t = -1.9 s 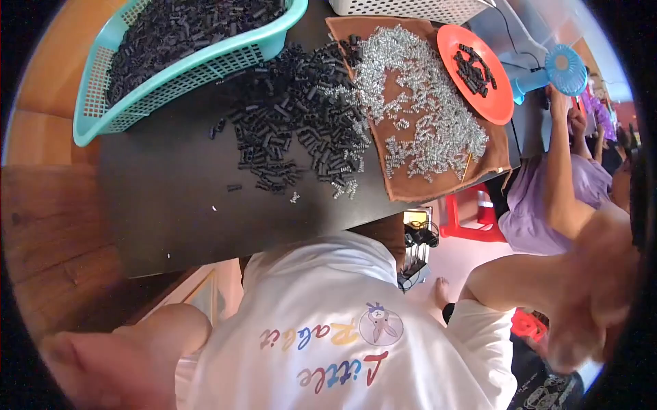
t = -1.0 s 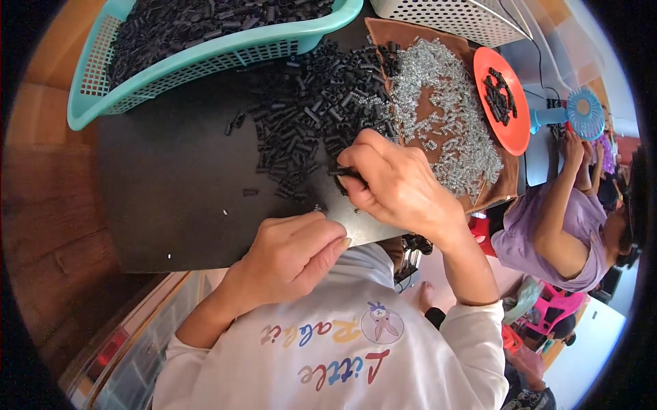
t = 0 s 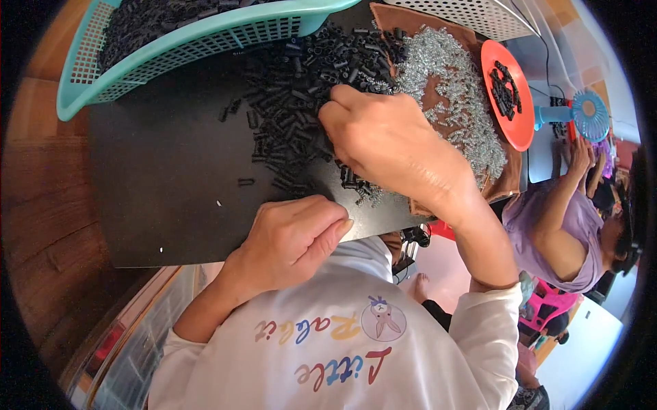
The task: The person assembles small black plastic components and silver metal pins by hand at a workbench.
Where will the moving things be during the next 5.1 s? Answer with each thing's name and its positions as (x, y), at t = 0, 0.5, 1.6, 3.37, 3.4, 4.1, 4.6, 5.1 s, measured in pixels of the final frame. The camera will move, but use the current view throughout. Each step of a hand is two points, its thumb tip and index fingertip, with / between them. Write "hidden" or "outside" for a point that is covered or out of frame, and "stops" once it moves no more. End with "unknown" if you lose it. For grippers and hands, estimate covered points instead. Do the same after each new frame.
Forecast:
pile of black plastic parts: (308, 102) (302, 93) (326, 89) stops
left hand: (343, 224)/(337, 224) (342, 224)/(340, 221) (313, 130)/(331, 166) (386, 166)/(393, 169) (388, 163)/(395, 168) (405, 156)/(412, 173) (405, 157)/(414, 172) (412, 158)/(414, 168)
right hand: (350, 135)/(351, 129) (327, 139)/(325, 133) (352, 165)/(351, 146) (558, 93)/(503, 107) (562, 88)/(505, 108) (433, 183)/(439, 181) (434, 184)/(439, 181) (419, 192)/(427, 192)

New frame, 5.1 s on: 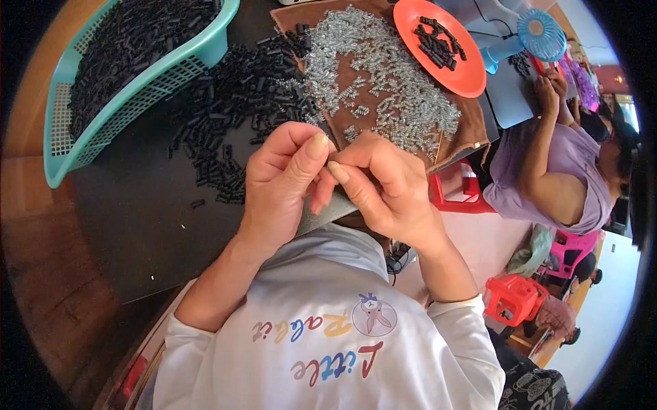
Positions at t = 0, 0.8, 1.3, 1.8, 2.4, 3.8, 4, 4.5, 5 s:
pile of black plastic parts: (244, 108) (244, 108) (244, 108) (244, 108) (244, 108) (248, 119) (255, 112) (267, 110) (262, 113)
small black plastic barrel: hidden hidden (328, 182) (329, 184) hidden (362, 165) (361, 169) (365, 174) (378, 173)
left hand: (317, 139)/(330, 148) (321, 147)/(341, 136) (315, 151)/(342, 130) (317, 159)/(341, 132) (321, 162)/(339, 133) (183, 128)/(160, 107) (210, 121)/(178, 95) (240, 112)/(203, 82) (222, 132)/(203, 90)
right hand: (340, 169)/(348, 167) (347, 158)/(360, 166) (347, 162)/(360, 173) (343, 173)/(356, 175) (340, 185)/(344, 175) (362, 172)/(380, 167) (362, 175)/(379, 171) (365, 180)/(381, 175) (376, 180)/(393, 176)

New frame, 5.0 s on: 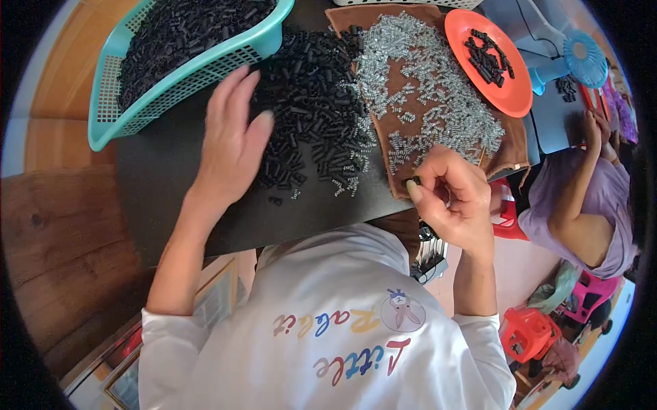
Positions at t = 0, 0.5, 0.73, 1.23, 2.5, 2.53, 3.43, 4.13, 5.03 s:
pile of black plastic parts: (310, 108) (315, 105) (314, 100) (313, 88) stops
small black plastic barrel: (415, 180) (405, 177) (412, 175) (409, 163) (410, 163) (410, 162) (420, 155) (408, 136) hidden
left hand: (269, 121)/(254, 79) (318, 195)/(297, 108) unknown
right hand: (413, 187)/(429, 186) (406, 183)/(419, 180) (412, 182)/(425, 180) (409, 173)/(423, 169) (408, 170)/(420, 168) (409, 169)/(421, 167) (417, 162)/(430, 159) (407, 146)/(415, 132) (386, 146)/(383, 134)

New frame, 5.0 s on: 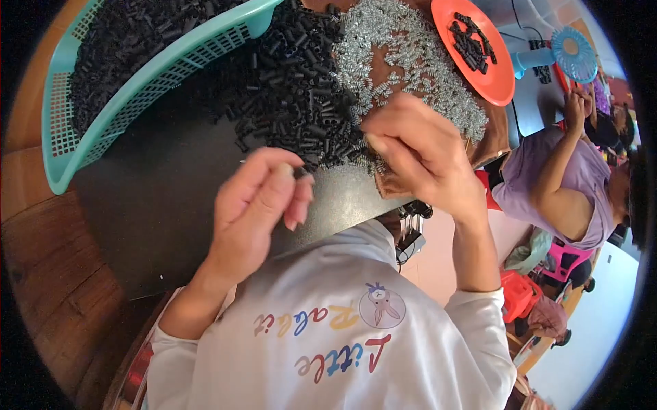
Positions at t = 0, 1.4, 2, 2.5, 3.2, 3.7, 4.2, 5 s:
small black plastic barrel: hidden (349, 157) (394, 171) (385, 176) (383, 182) (378, 188) (380, 195) (373, 193)
small black plastic plunger: (301, 172) (318, 165) (374, 172) (370, 173) (366, 175) (364, 182) stops
left hand: (282, 170)/(303, 167) (295, 163)/(316, 161) (359, 166)/(372, 173) (360, 174)/(365, 172) (353, 170)/(361, 169) (356, 179)/(356, 174) (357, 181)/(357, 178) (353, 175)/(361, 184)
right hand: (377, 149)/(374, 135) (357, 169)/(364, 157) (402, 182)/(408, 169) (392, 191)/(401, 178) (385, 195)/(396, 180) (379, 198)/(391, 189) (376, 201)/(392, 190) (367, 208)/(385, 190)

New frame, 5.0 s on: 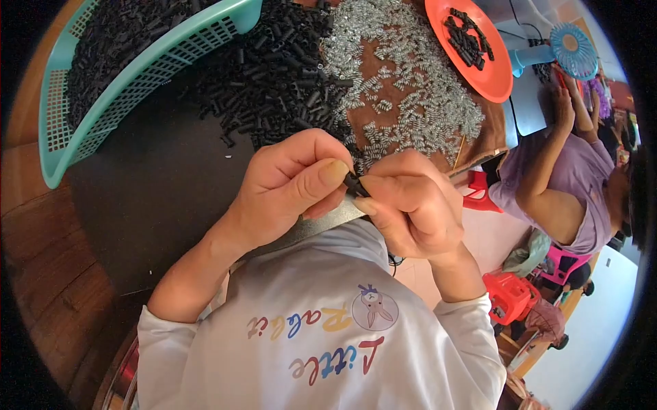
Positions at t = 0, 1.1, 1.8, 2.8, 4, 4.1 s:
small black plastic barrel: (358, 189) (343, 197) (342, 198) hidden hidden hidden
left hand: (336, 170)/(346, 179) (338, 163)/(327, 188) (335, 162)/(326, 192) (315, 156)/(325, 169) (218, 98)/(250, 116) (227, 99)/(257, 118)
right hand: (352, 205)/(370, 185) (333, 205)/(364, 177) (332, 201)/(355, 182) (467, 45)/(476, 36) (332, 109)/(335, 92) (332, 113)/(334, 95)

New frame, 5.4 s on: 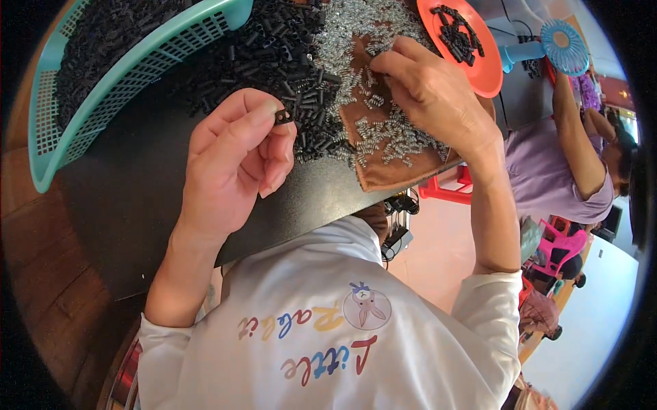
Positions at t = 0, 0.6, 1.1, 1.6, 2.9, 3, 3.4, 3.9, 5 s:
small black plastic barrel: (283, 117) (288, 120) (292, 121) (293, 120) (290, 118) (291, 119) (291, 121) (295, 120) (408, 103)
left hand: (257, 108)/(279, 119) (263, 109)/(284, 119) (268, 110)/(288, 117) (269, 108)/(288, 120) (270, 107)/(289, 125) (269, 107)/(289, 125) (268, 112)/(289, 123) (273, 112)/(292, 126) (404, 87)/(397, 105)
right hand: (398, 82)/(384, 67) (401, 73)/(387, 58) (408, 67)/(389, 53) (394, 59)/(382, 49) (382, 57)/(381, 49) (383, 54)/(382, 46) (384, 59)/(386, 50) (383, 50)/(383, 57) (398, 71)/(398, 97)

